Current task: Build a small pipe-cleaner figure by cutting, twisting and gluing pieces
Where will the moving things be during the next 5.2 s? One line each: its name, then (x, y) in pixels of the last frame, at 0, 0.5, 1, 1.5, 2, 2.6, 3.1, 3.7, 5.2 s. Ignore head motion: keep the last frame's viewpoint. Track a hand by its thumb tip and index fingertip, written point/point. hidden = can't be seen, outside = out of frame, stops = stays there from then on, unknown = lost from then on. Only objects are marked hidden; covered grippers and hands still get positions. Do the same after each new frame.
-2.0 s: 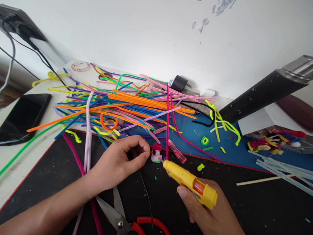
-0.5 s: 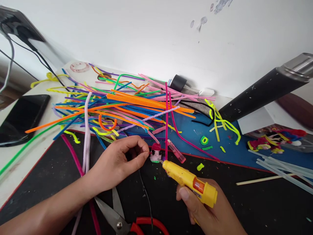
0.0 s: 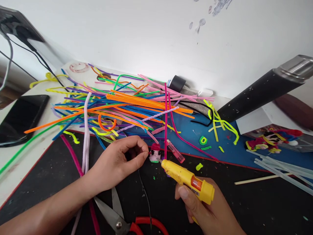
yellow hot glue gun: (188, 181) (187, 181) (186, 182) (186, 182) (186, 182) (194, 188) (194, 201) (195, 186) (185, 183)
right hand: (179, 182)/(182, 204) (176, 181)/(186, 208) (174, 181)/(188, 211) (173, 181)/(187, 210) (171, 182)/(187, 210) (185, 192)/(175, 199) (194, 231)/(167, 196) (189, 197)/(186, 212) (174, 187)/(189, 213)

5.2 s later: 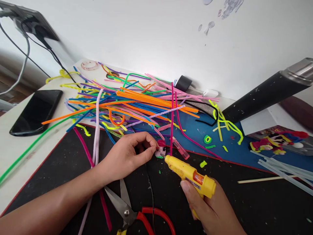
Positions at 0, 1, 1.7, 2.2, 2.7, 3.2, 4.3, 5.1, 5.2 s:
yellow hot glue gun: (191, 176) (215, 175) (209, 184) (193, 177) (190, 174) (190, 174) (193, 177) (234, 161) (229, 157)
right hand: (180, 179)/(194, 204) (223, 168)/(191, 188) (203, 184)/(191, 198) (185, 180)/(193, 205) (181, 179)/(191, 203) (181, 178)/(192, 203) (183, 178)/(180, 196) (224, 157)/(205, 161) (214, 155)/(207, 163)

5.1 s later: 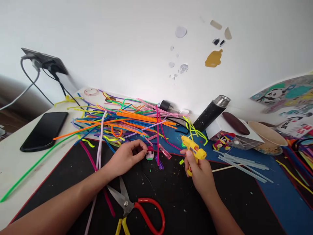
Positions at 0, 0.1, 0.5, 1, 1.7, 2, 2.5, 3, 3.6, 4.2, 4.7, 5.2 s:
yellow hot glue gun: (192, 150) (191, 150) (178, 152) (167, 148) stops
tiny red pipe-cleaner piece: hidden hidden hidden (148, 151) (151, 156) (153, 156) (153, 161) stops
left hand: (148, 151)/(145, 154) (148, 152)/(146, 154) (147, 151)/(144, 153) (148, 152)/(144, 155) (151, 158)/(148, 159) (148, 149)/(147, 152) (149, 160)/(152, 145) (150, 159)/(154, 148) stops
right hand: (187, 149)/(181, 157) (184, 150)/(183, 159) (175, 155)/(178, 156) (162, 159)/(161, 161) (153, 157)/(152, 160) (154, 156)/(154, 161) (156, 161)/(155, 165) stops

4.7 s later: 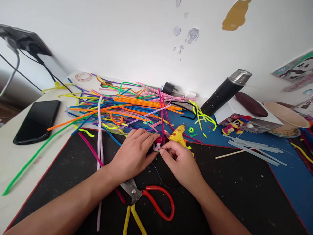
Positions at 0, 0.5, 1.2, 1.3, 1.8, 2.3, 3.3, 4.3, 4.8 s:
right hand: (161, 149)/(161, 154) (160, 150)/(162, 155) (161, 149)/(162, 154) (162, 148)/(163, 154) (163, 148)/(161, 152) (163, 149)/(160, 153) (163, 151)/(154, 148) stops

